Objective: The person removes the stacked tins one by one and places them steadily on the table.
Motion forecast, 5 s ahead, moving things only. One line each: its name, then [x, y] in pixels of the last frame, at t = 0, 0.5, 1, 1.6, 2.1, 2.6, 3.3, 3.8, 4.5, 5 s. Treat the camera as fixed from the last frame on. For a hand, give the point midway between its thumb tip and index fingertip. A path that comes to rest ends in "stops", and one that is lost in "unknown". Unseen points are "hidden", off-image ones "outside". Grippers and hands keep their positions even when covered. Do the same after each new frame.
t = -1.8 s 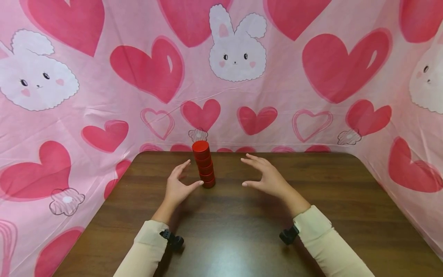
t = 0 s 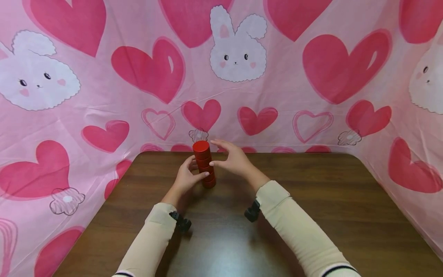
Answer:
round red tin: [201, 149] [201, 149] [201, 150] [202, 149] [204, 148] [207, 148] [216, 151] [221, 155] [230, 160] [238, 162]
right hand: [209, 152] [201, 148] [200, 149] [201, 149] [203, 148] [206, 148] [214, 151] [220, 156] [230, 162] [237, 164]

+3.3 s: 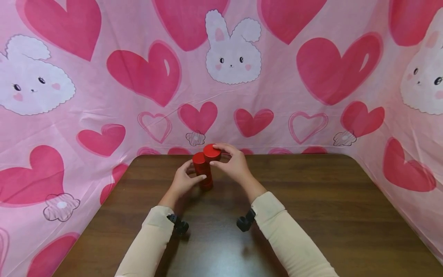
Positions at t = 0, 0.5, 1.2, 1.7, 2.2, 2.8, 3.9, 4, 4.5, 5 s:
round red tin: [213, 153] [218, 157] [227, 162] [234, 164] [240, 168] [245, 173] [247, 179] stops
right hand: [211, 154] [217, 158] [227, 164] [234, 166] [240, 169] [245, 176] [247, 181] [247, 180] [249, 176] [245, 172]

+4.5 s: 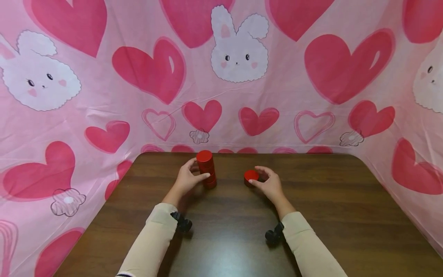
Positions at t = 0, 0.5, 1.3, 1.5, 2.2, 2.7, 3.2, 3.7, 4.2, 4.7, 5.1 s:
right hand: [253, 175] [249, 171] [239, 167] [236, 165] [227, 161] [219, 159] [212, 159] [206, 159] [204, 158] [205, 158] [208, 158]

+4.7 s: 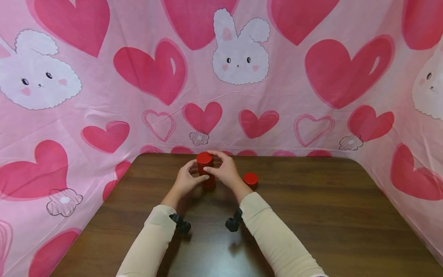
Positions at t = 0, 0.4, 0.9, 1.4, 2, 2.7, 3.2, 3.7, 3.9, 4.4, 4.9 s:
round red tin: [205, 161] [207, 161] [212, 161] [213, 161] [216, 162] [222, 166] [226, 168] [231, 169] [233, 170] [239, 171] [244, 172]
right hand: [205, 160] [208, 160] [212, 161] [214, 161] [217, 162] [223, 166] [227, 168] [233, 170] [235, 170] [241, 172] [246, 174]

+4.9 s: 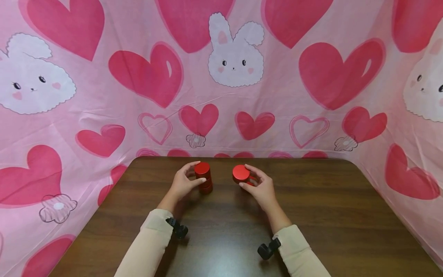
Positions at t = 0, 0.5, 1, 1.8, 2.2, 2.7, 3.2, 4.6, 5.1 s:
round red tin: [241, 174] [246, 175] [252, 178] [264, 179] [270, 178] [275, 179] [273, 181] stops
right hand: [242, 176] [248, 177] [254, 180] [267, 181] [273, 180] [278, 182] stops

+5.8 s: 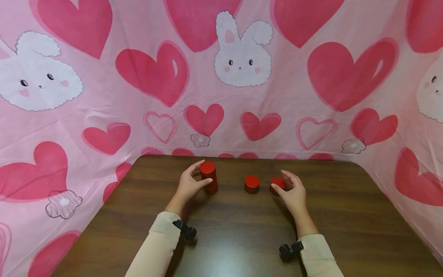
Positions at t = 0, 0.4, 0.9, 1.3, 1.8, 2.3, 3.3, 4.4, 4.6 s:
left hand: [207, 171] [206, 172] [206, 177] [207, 178] stops
right hand: [279, 179] [273, 178] [265, 176] [254, 175] [241, 173] [232, 171] [216, 170] [210, 171] [209, 170]

